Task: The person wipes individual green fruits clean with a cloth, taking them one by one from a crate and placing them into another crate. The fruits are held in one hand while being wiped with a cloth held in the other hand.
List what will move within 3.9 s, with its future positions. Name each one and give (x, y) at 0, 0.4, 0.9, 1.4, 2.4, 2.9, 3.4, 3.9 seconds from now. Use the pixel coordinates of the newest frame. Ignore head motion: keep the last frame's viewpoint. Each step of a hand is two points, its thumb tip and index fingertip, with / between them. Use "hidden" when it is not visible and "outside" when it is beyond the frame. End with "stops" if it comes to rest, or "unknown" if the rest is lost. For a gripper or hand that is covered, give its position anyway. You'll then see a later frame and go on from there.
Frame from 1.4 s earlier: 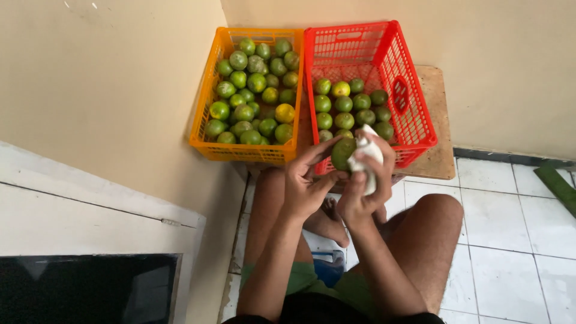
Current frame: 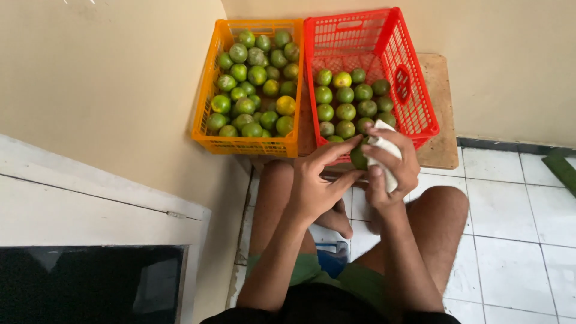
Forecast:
green citrus fruit: (363, 155) (356, 159) (348, 163) (348, 158) (348, 148) (343, 152) (343, 150) hidden
white cloth: (384, 154) (381, 149) (373, 158) (355, 152) (371, 147) (358, 171) (367, 148) (369, 152)
left hand: (368, 169)/(360, 142) (353, 154)/(371, 145) (355, 181)/(344, 148) (335, 164)/(340, 146) (354, 164)/(345, 134) (345, 166)/(337, 137) (348, 162)/(339, 132) (346, 165)/(352, 154)
right hand: (371, 168)/(359, 147) (360, 155)/(356, 138) (361, 164)/(346, 150) (337, 155)/(332, 140) (365, 135)/(355, 125) (367, 144)/(340, 129) (358, 156)/(351, 130) (348, 156)/(343, 134)

